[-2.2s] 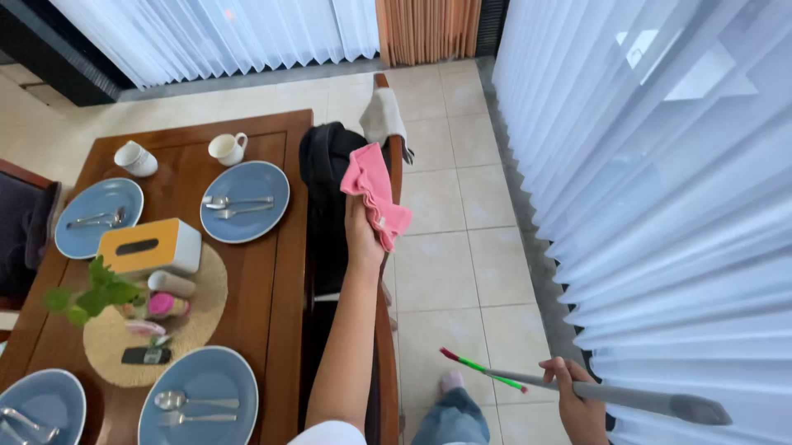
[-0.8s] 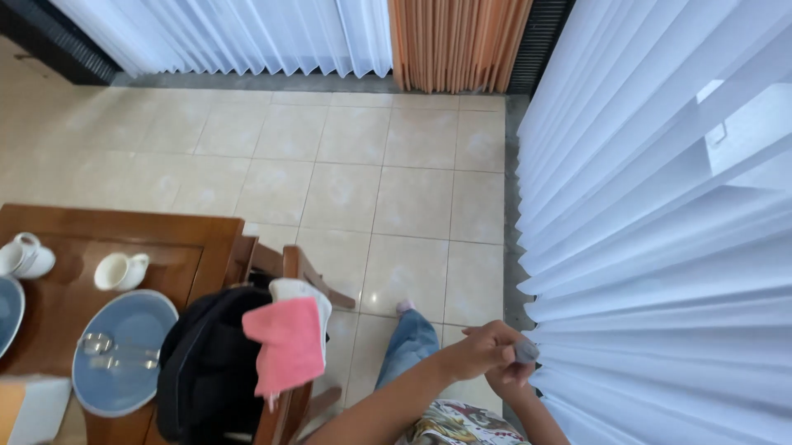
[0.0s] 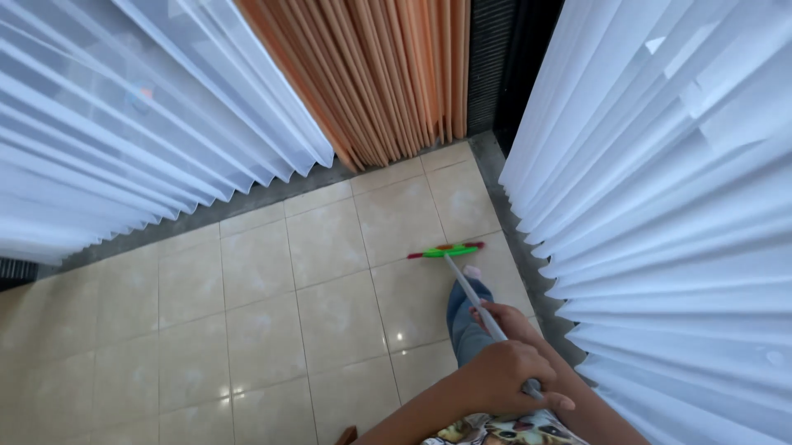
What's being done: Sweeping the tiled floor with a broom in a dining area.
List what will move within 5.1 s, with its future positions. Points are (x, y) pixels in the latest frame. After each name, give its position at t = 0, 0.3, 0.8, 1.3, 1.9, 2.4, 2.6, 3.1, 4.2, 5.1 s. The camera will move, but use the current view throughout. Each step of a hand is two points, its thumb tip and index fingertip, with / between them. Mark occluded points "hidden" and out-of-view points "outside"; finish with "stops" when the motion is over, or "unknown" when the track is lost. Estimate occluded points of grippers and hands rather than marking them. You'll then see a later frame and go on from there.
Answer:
broom with grey handle and multicolored head: (475, 300) (436, 172) (434, 130) (437, 153) (499, 376) (520, 380) (521, 422) outside outside outside
left hand: (566, 409)/(536, 396) (500, 254)/(475, 252) (418, 119)/(404, 121) (398, 122)/(384, 120) (470, 312)/(467, 317) outside outside outside outside outside
right hand: (482, 300)/(471, 309) (440, 202)/(436, 207) (427, 164)/(425, 170) (429, 184)/(424, 187) (486, 355)/(482, 360) (482, 355)/(483, 350) (487, 382)/(487, 382) outside outside outside

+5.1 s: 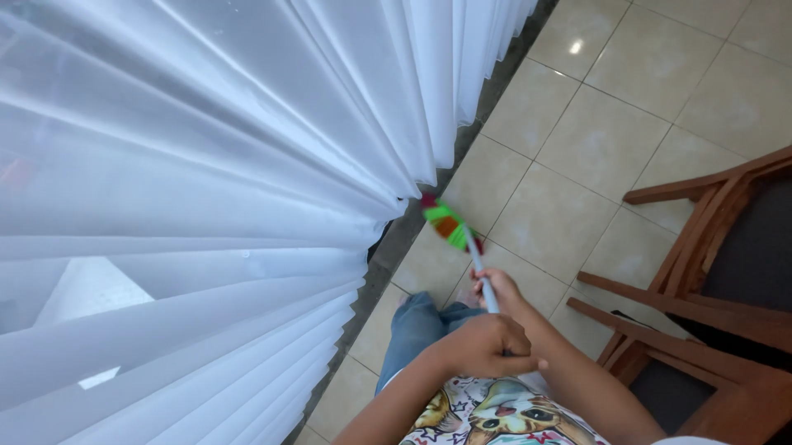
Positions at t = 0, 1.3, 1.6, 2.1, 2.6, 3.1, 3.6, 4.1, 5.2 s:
broom with grey handle and multicolored head: (478, 263) (599, 87) (587, 46) (714, 17) outside outside outside outside outside
left hand: (540, 368)/(498, 362) (726, 75)/(656, 87) (752, 44)/(696, 60) outside outside outside outside outside outside
right hand: (477, 274)/(471, 271) (563, 134)/(565, 141) (553, 101)/(553, 108) (640, 76)/(644, 80) (594, 13)/(593, 18) outside outside outside outside

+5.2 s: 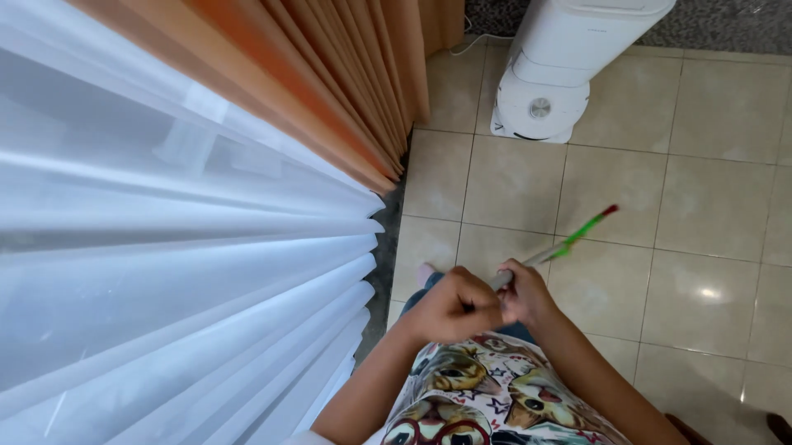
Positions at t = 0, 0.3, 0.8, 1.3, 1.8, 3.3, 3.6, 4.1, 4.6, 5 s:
broom with grey handle and multicolored head: (532, 262) (447, 215) (610, 215) (532, 148) (472, 46) (634, 133) (740, 179) outside outside outside
left hand: (507, 319)/(473, 330) (569, 317)/(530, 318) (573, 233)/(539, 242) (726, 217)/(646, 222) (548, 88)/(522, 103) outside/(768, 192) outside outside outside outside
right hand: (504, 264)/(508, 273) (451, 232)/(453, 238) (557, 225)/(558, 236) (509, 189)/(512, 193) (463, 92)/(460, 91) (579, 180)/(572, 181) (673, 204)/(673, 212) (713, 194)/(705, 197) (758, 167)/(752, 174) (744, 80)/(742, 84)

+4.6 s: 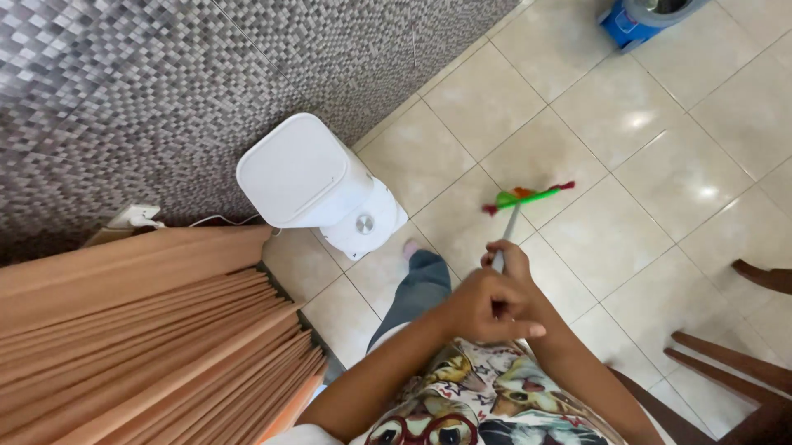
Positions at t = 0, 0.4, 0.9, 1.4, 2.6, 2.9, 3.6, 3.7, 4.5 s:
broom with grey handle and multicolored head: (507, 235) (419, 177) (477, 170) (410, 131) (488, 103) (579, 150) (488, 309) (512, 277) (561, 341)
left hand: (541, 339)/(489, 326) (499, 286)/(455, 273) (474, 214)/(444, 226) (462, 198)/(435, 200) (521, 148)/(488, 145) (553, 133)/(522, 125) (538, 289)/(521, 248) (547, 262)/(528, 223) (587, 312)/(564, 296)
right hand: (491, 246)/(494, 251) (427, 196)/(429, 197) (473, 191)/(473, 203) (413, 157)/(417, 161) (466, 130)/(467, 138) (532, 155)/(529, 163) (467, 277)/(467, 268) (483, 246)/(480, 241) (519, 301)/(511, 299)

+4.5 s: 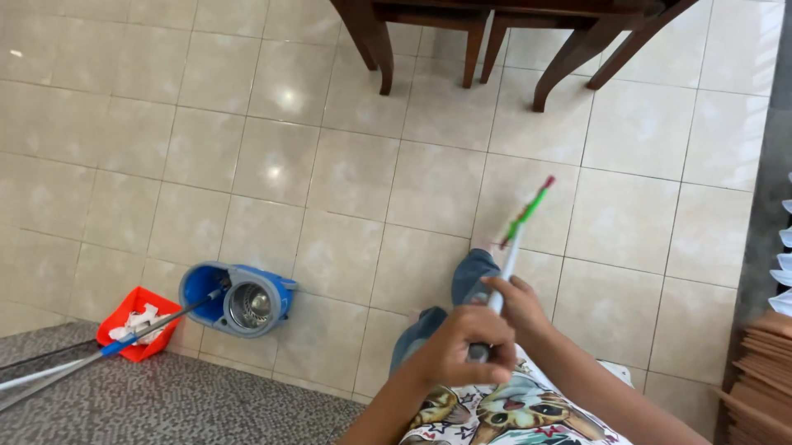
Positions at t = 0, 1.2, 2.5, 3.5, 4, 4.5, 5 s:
broom with grey handle and multicolored head: (507, 266) (480, 138) (325, 139) (345, 112) (261, 88) (206, 11) (125, 14)
left hand: (507, 381)/(497, 370) (518, 204)/(501, 198) (286, 169)/(271, 181) (262, 142)/(273, 158) (220, 68)/(212, 102) outside/(81, 4) outside
right hand: (488, 280)/(489, 281) (468, 174)/(467, 182) (351, 173)/(351, 183) (360, 154)/(368, 159) (279, 140)/(289, 142) (239, 80)/(250, 88) (169, 74)/(173, 76)

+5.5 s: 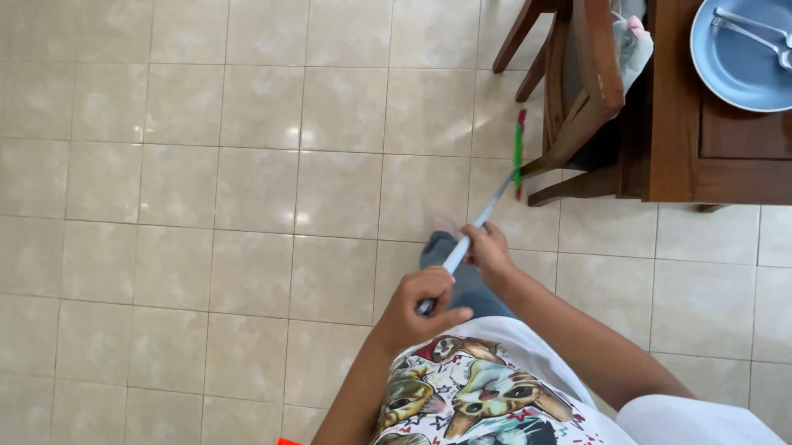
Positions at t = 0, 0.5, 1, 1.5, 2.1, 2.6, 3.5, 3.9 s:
broom with grey handle and multicolored head: (480, 222) (418, 154) (453, 84) (393, 34) outside outside outside outside
left hand: (469, 314)/(429, 312) (425, 167)/(407, 181) (437, 84)/(403, 87) (377, 2)/(358, 18) outside outside outside outside
right hand: (464, 227)/(467, 227) (408, 182)/(409, 188) (440, 132)/(444, 137) (388, 94)/(393, 100) outside outside outside outside

